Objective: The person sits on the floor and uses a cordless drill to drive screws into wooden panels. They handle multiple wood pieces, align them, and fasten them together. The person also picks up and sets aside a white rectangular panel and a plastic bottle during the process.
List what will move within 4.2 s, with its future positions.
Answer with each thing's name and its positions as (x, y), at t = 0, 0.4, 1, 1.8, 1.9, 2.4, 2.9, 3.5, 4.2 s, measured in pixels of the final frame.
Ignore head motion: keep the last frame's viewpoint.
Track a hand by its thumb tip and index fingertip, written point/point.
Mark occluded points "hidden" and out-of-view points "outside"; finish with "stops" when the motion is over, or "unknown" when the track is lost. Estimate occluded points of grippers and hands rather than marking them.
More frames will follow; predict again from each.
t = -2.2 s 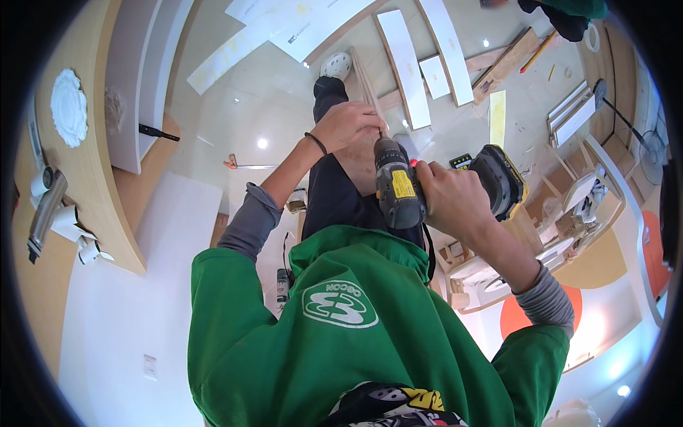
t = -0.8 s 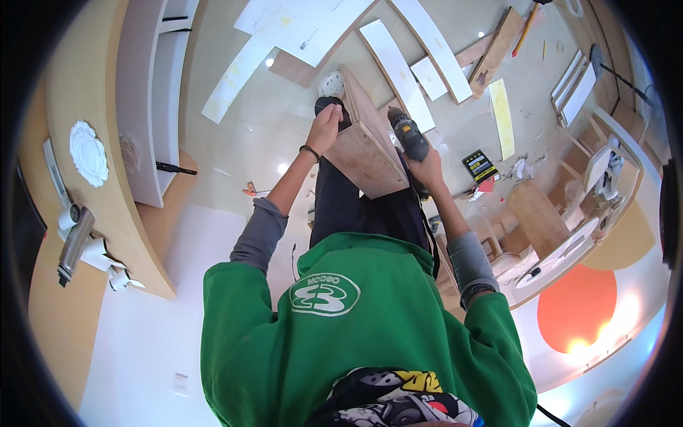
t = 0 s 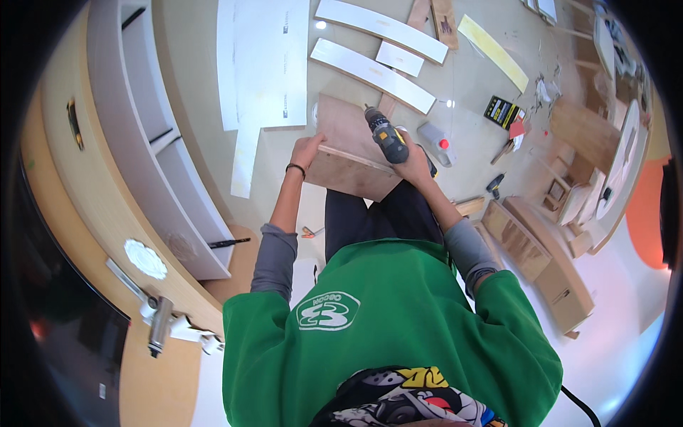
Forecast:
cordless drill with orange and black battery: (393, 142) (427, 123) (397, 115) (394, 120) stops
wide plywood panel with white back: (347, 128) (354, 131) (323, 147) (351, 143) (352, 144) (346, 140) (340, 144) (336, 146) (347, 141)
narrow plywood panel with white face: (350, 177) (338, 186) (337, 236) (337, 186) (343, 182) (342, 196) (498, 114) (405, 63) (402, 59)
left hand: (324, 135)/(322, 148) (303, 145)/(303, 151) (278, 150)/(273, 157) (304, 142)/(304, 152) (306, 144)/(306, 154) (321, 149)/(314, 157) (312, 156)/(308, 160) (294, 174)/(297, 180) (307, 143)/(309, 152)
right hand: (390, 154)/(397, 131) (407, 137)/(422, 128) (382, 124)/(383, 121) (398, 193)/(380, 179) (390, 208)/(378, 187) (374, 199)/(368, 191) (500, 159)/(489, 146) (423, 88)/(418, 73) (413, 84)/(415, 69)

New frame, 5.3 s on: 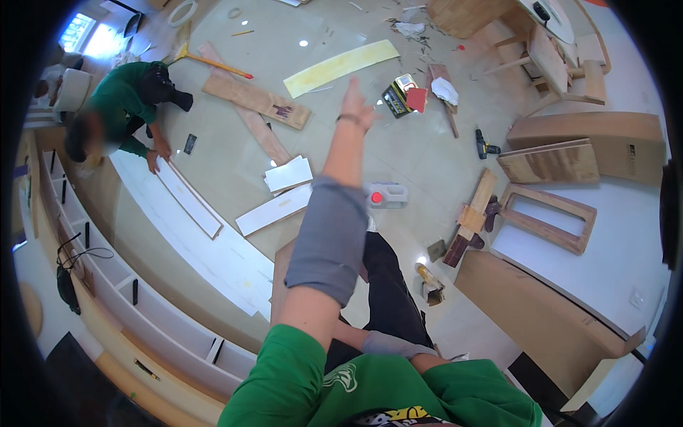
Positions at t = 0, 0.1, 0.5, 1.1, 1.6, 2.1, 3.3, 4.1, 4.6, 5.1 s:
wide plywood panel with white back: (283, 272) (280, 275) (301, 305) outside outside outside outside (499, 426) (575, 275) (543, 200)
left hand: (350, 85)/(350, 98) (359, 62)/(350, 75) (208, 354)/(207, 339) outside outside outside outside (381, 406)/(376, 398) (544, 296)/(537, 283) (557, 258)/(545, 216)
right hand: (311, 321)/(303, 314) (309, 319)/(301, 313) (325, 317)/(312, 305) outside outside outside outside outside/(546, 423) (586, 277)/(602, 261) (554, 191)/(565, 158)

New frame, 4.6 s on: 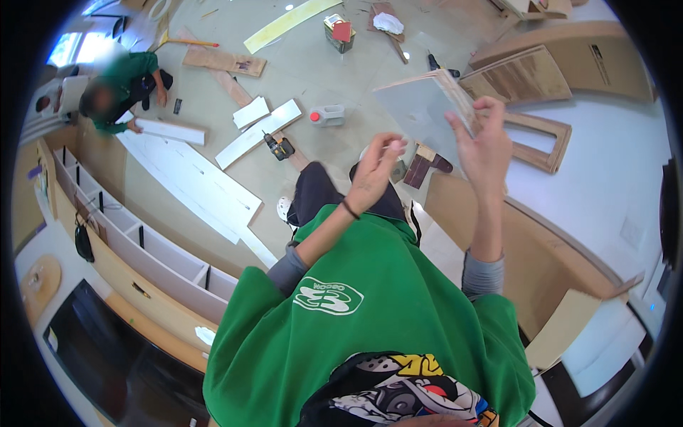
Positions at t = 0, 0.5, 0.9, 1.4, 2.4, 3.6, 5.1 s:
wide plywood panel with white back: (427, 112) (388, 34) (351, 2) (334, 7) (327, 14) (321, 60) (334, 106)
grey plastic jug with red cap: (328, 115) (328, 115) (328, 115) (328, 115) (328, 115) (345, 171) (314, 163)
left hand: (392, 142)/(396, 136) (450, 125)/(409, 78) (370, 62)/(357, 61) (343, 45)/(329, 55) (316, 149)/(311, 152) (342, 179)/(345, 191) (312, 171)/(308, 184)
right hand: (450, 115)/(477, 97) (389, 46)/(404, 17) (353, 40)/(352, 15) (356, 57)/(348, 32) (370, 11)/(364, 7) (323, 24)/(325, 24) (332, 73)/(338, 76)

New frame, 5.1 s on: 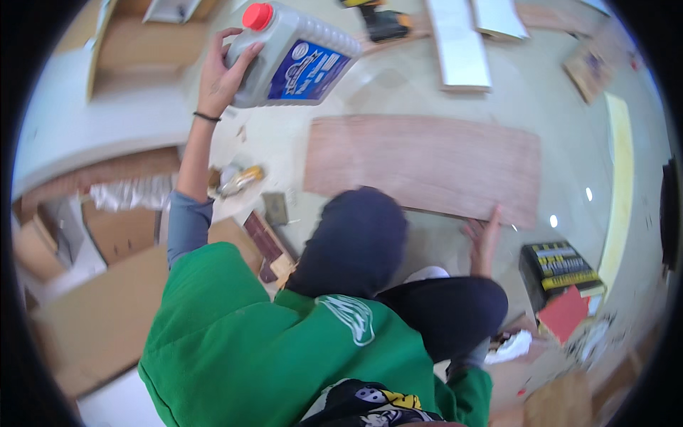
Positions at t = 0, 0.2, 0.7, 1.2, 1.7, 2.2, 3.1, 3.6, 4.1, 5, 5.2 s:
wide plywood panel with white back: (427, 165) (424, 165) (416, 163) (432, 157) (447, 173) (474, 190) stops
grey plastic jug with red cap: (293, 61) (230, 86) (213, 124) (222, 122) stops
left hand: (259, 49)/(241, 37) (199, 73)/(185, 80) (189, 111)/(188, 123) (197, 107)/(197, 120) (231, 76)/(214, 74) (426, 186)/(449, 162) (399, 170)/(425, 154) (394, 172)/(420, 152) (395, 171)/(420, 151) (418, 174)/(437, 156) (392, 165)/(397, 154)
right hand: (499, 205)/(488, 208) (505, 201)/(496, 207) (500, 201)/(496, 202) (492, 178)/(489, 185) (472, 190)/(462, 197) (529, 327)/(523, 326) (558, 356)/(557, 354) (586, 319)/(587, 322) (580, 337)/(582, 336) (408, 357)/(409, 365) (405, 346)/(403, 349)

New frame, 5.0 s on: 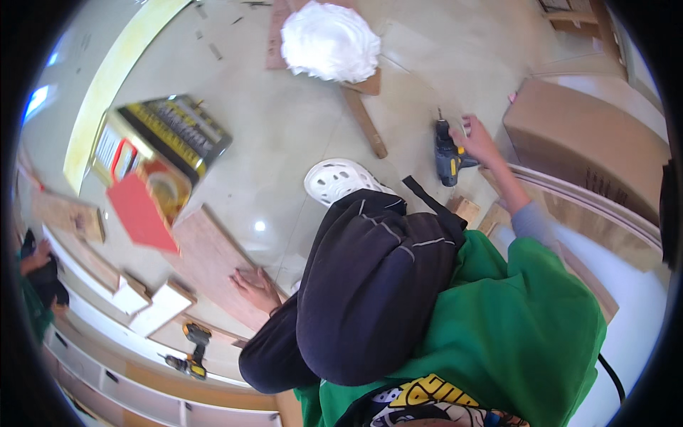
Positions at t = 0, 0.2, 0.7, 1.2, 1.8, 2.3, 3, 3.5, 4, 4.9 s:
left hand: (257, 269)/(234, 269) (264, 294)/(256, 294) (399, 282)/(395, 285) (280, 287)/(272, 291) (229, 314)/(219, 314) (219, 325)/(211, 331) (134, 213)/(124, 220) (138, 217)/(128, 225) (136, 223)/(127, 230) (166, 138)/(125, 156)
right hand: (451, 132)/(464, 116) (441, 141)/(447, 134) (340, 78)/(341, 69) (390, 154)/(403, 146) unknown

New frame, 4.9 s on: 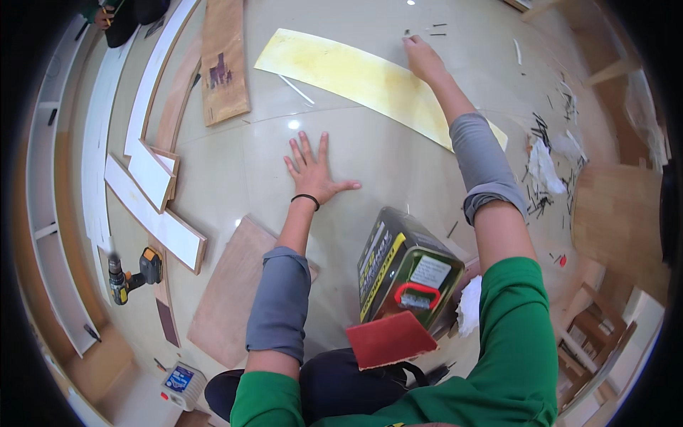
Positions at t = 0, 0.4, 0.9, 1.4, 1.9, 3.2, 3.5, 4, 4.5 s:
wide plywood panel with white back: (240, 294) (240, 294) (240, 294) (240, 294) (256, 298) (260, 376) (268, 374) (285, 362) (291, 361)
right hand: (410, 51)/(405, 40) (415, 49)/(413, 44) (455, 65)/(449, 59) unknown

